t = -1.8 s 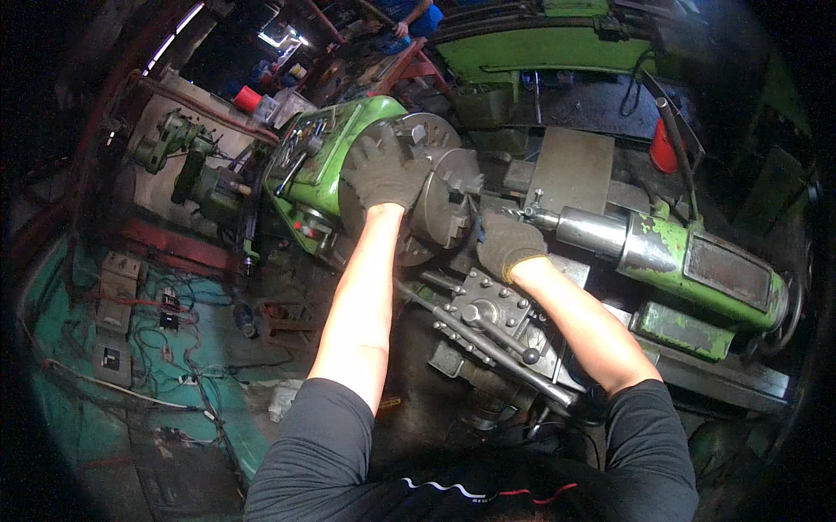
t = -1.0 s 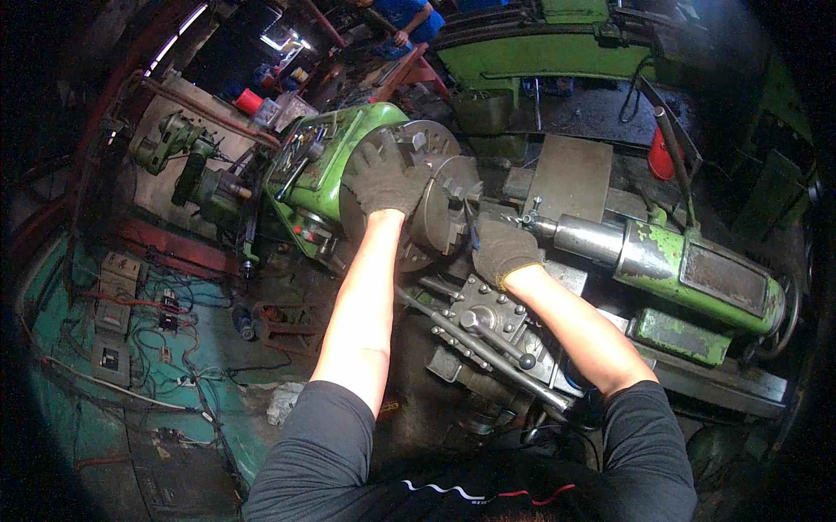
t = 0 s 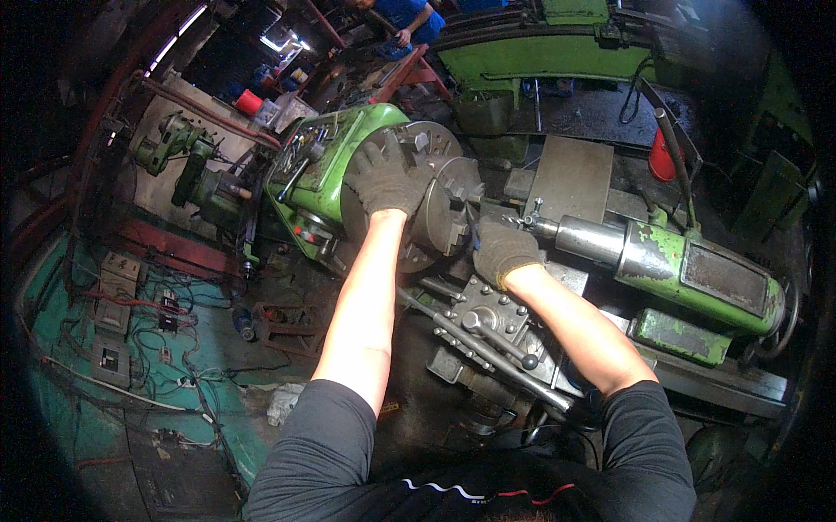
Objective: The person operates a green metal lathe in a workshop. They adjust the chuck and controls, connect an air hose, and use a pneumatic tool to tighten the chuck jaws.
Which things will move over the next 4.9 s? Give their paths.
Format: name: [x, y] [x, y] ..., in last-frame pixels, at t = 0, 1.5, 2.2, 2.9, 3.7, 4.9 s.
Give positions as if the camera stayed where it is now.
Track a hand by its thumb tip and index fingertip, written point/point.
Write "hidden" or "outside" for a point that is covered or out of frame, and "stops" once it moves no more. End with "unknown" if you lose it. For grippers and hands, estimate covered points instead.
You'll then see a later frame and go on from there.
left hand: [429, 165]/[387, 134] [409, 196]/[367, 174] [408, 164]/[366, 148] [410, 168]/[367, 150] [409, 187]/[362, 175] unknown

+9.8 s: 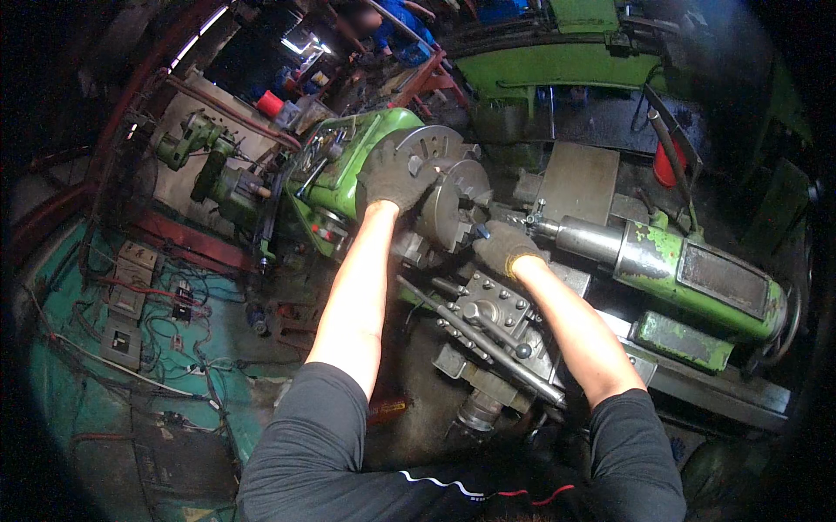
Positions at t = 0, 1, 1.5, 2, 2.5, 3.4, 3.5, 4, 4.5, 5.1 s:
blue-handled hand tool: [479, 230] [477, 228] [468, 232] [464, 234] [466, 231] [494, 235] [503, 237] [492, 234] [480, 233] [477, 225]
left hand: [434, 172]/[407, 143] [423, 180]/[394, 147] [416, 177]/[390, 147] [423, 179]/[393, 152] [422, 182]/[390, 157] [416, 202]/[390, 172] [410, 209]/[386, 183] [402, 238]/[377, 214] [419, 165]/[381, 147] [435, 166]/[391, 140]
right hand: [480, 242]/[489, 236] [483, 242]/[487, 232] [481, 250]/[481, 246] [477, 245]/[478, 240] [476, 243]/[476, 238] [496, 255]/[504, 242] [504, 254]/[510, 246] [496, 250]/[501, 246] [489, 244]/[491, 240] [485, 238]/[487, 235]

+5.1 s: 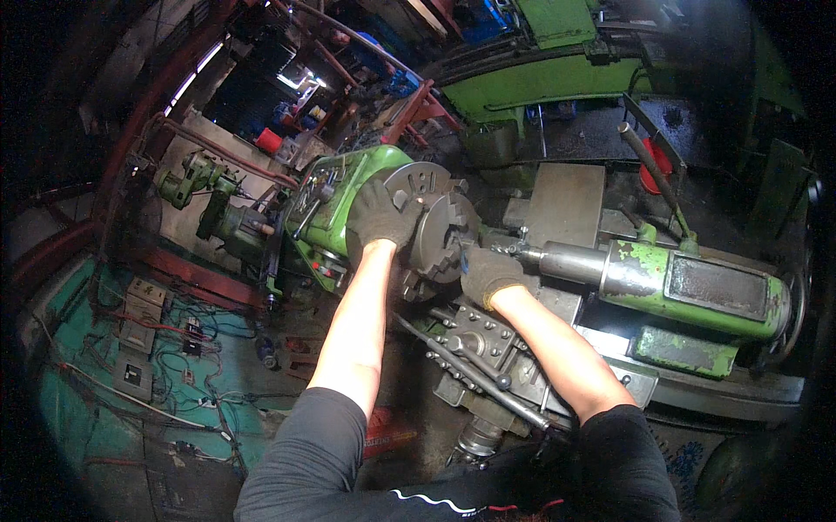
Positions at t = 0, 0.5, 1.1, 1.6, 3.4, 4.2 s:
left hand: [420, 202]/[376, 180] [416, 203]/[374, 180] [415, 207]/[371, 189] [418, 210]/[375, 190] [415, 228]/[382, 199] [413, 224]/[382, 194]

